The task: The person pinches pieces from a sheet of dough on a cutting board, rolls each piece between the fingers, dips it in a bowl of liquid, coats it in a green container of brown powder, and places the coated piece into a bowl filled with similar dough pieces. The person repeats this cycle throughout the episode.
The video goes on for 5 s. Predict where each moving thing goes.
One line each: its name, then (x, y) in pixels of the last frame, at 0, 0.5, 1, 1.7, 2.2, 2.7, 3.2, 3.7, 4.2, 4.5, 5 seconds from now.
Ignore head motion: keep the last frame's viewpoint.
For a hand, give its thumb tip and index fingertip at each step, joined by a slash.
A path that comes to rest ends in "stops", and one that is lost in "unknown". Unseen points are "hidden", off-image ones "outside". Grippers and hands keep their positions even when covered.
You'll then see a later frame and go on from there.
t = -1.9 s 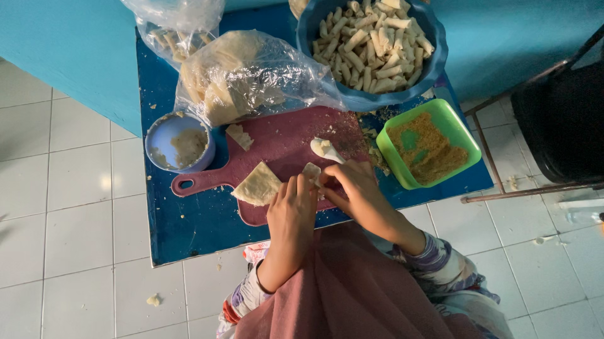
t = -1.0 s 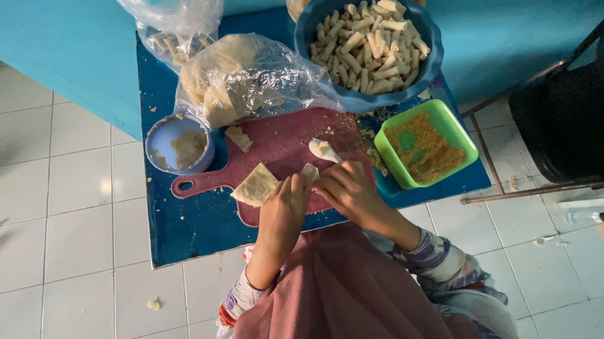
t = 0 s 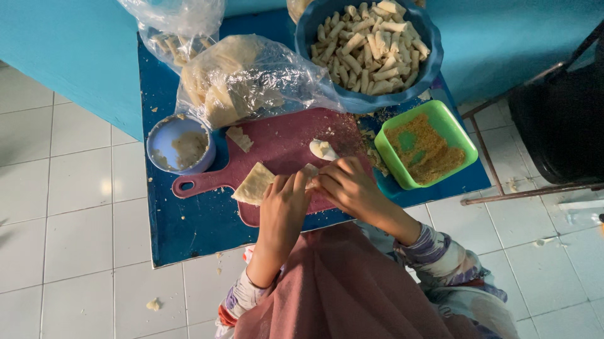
stack of triangular dough sheets: (254, 186) (254, 186) (254, 186) (265, 180) (267, 180) (263, 185) (264, 185) (266, 184) (261, 180) (262, 179) (261, 175)
thin dough wrapper piece: (311, 175) (309, 172) (306, 176) (353, 56) hidden hidden hidden hidden hidden hidden hidden
left hand: (310, 191)/(308, 172) (303, 187)/(306, 173) (296, 189)/(296, 157) (283, 192)/(272, 180) (275, 185)/(271, 183) (243, 196)/(238, 188) (247, 193)/(239, 188) (250, 189)/(246, 190) (271, 202)/(262, 188) (263, 195)/(254, 189) (271, 178)/(266, 173)
right hand: (319, 192)/(316, 179) (314, 182)/(313, 167) (326, 190)/(312, 167) (353, 119)/(353, 89) (302, 189)/(296, 179) (302, 193)/(293, 180) stops

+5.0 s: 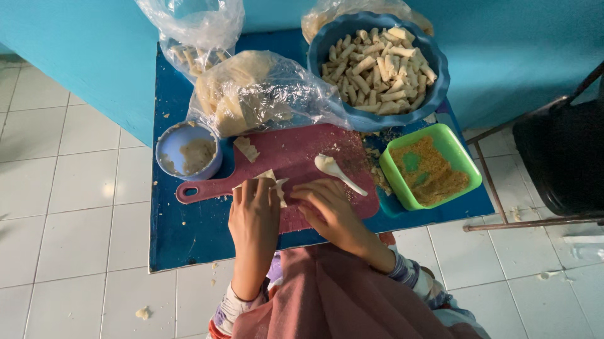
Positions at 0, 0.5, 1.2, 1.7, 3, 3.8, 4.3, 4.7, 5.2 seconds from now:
thin dough wrapper piece: hidden (305, 200) (317, 202) (318, 202) (325, 203) (323, 189) (323, 189) (323, 189) (315, 190)
left hand: (273, 191)/(269, 185) (297, 205)/(297, 195) (309, 208)/(306, 193) (302, 216)/(305, 195) (315, 210)/(313, 201) (306, 204)/(310, 184) (304, 198)/(302, 184) (303, 200)/(298, 195) (305, 202)/(298, 193)
right hand: (301, 210)/(294, 194) (306, 211)/(308, 188) (345, 182)/(343, 161) (349, 191)/(332, 176) (354, 182)/(346, 171) (413, 187)/(408, 175) (423, 172)/(424, 170) (350, 180)/(357, 181) (320, 201)/(316, 192)

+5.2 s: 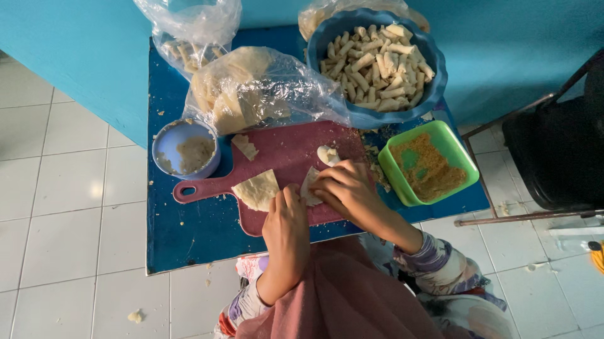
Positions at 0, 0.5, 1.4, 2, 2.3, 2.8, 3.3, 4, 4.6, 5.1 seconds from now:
thin dough wrapper piece: (311, 187) (318, 186) (315, 184) (314, 186) (312, 181) (312, 181) (313, 182) (313, 182) (323, 153) hidden
left hand: (302, 200)/(295, 191) (311, 196)/(307, 188) (314, 196)/(311, 189) (315, 205)/(305, 194) (310, 195)/(307, 191) (313, 193)/(308, 188) (313, 197)/(309, 189) (305, 205)/(308, 177) (280, 207)/(271, 191) (276, 197)/(274, 193)
right hand: (317, 199)/(313, 190) (333, 186)/(336, 178) (325, 189)/(326, 178) (325, 200)/(316, 189) (319, 204)/(317, 188) (323, 193)/(321, 186) (321, 201)/(318, 190) (328, 203)/(317, 186) (328, 155)/(322, 142) (289, 207)/(284, 196)

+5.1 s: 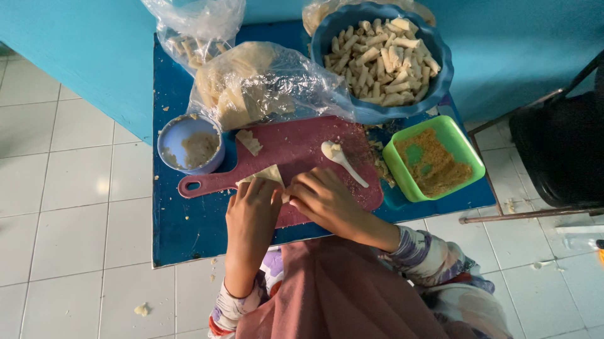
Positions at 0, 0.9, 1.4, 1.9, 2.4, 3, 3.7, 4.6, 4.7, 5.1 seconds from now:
thin dough wrapper piece: hidden hidden (238, 175) (301, 170) (329, 183) (328, 186) stops
left hand: (280, 193)/(278, 189) (272, 194)/(270, 187) (214, 173)/(214, 172) (306, 180)/(301, 174) (327, 211)/(332, 189) (326, 209)/(331, 186) (325, 208)/(329, 186) (307, 194)/(294, 183) (308, 196)/(297, 188) (310, 193)/(303, 182)
right hand: (293, 203)/(288, 192) (289, 204)/(286, 197) (293, 207)/(280, 200) (345, 168)/(351, 153) (357, 180)/(336, 165) (348, 184)/(327, 168) (346, 182)/(332, 167) (409, 177)/(400, 158) (409, 176)/(402, 163) (420, 157)/(419, 156)

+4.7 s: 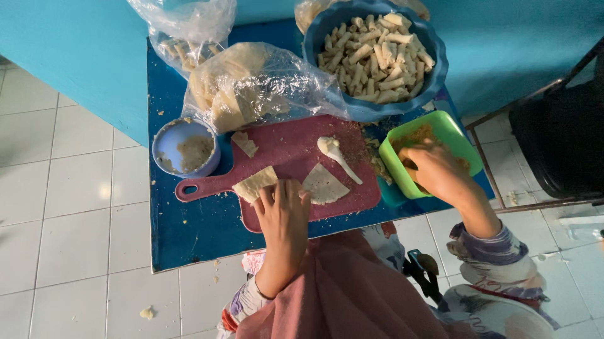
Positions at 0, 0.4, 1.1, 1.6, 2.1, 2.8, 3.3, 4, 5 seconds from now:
thin dough wrapper piece: (324, 186) (324, 186) (319, 184) (325, 185) (319, 185) (318, 177) (319, 179) (314, 177) hidden
left hand: (307, 195)/(296, 187) (309, 192)/(301, 182) (316, 199)/(305, 185) (323, 195)/(319, 188) (325, 210)/(313, 193) (316, 188)/(311, 184) (319, 195)/(312, 188) (311, 187)/(308, 177) (273, 196)/(272, 189)
right hand: (408, 171)/(401, 159) (418, 152)/(418, 152) (327, 199)/(326, 190) (342, 192)/(344, 183) (328, 208)/(322, 196) (326, 189)/(324, 181) (329, 197)/(324, 185) (327, 202)/(322, 181) (302, 205)/(289, 196)

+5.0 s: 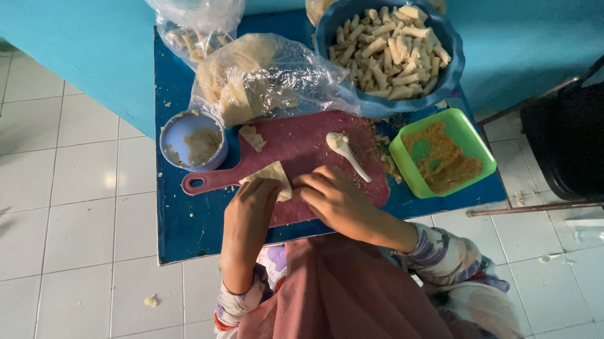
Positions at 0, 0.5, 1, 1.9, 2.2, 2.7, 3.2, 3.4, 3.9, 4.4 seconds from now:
thin dough wrapper piece: hidden hidden hidden hidden hidden (214, 168) (327, 173) stops
left hand: (278, 191)/(277, 184) (276, 191)/(275, 183) (277, 191)/(275, 184) (286, 191)/(282, 185) (276, 185)/(275, 180) (206, 172)/(202, 170) (325, 198)/(326, 182) stops
right hand: (307, 201)/(294, 191) (293, 187)/(290, 182) (295, 187)/(291, 179) (296, 196)/(291, 188) (297, 197)/(292, 191) (306, 187)/(304, 173) (351, 157)/(348, 140) (351, 169)/(334, 152) (340, 169)/(333, 155) (350, 174)/(342, 159)

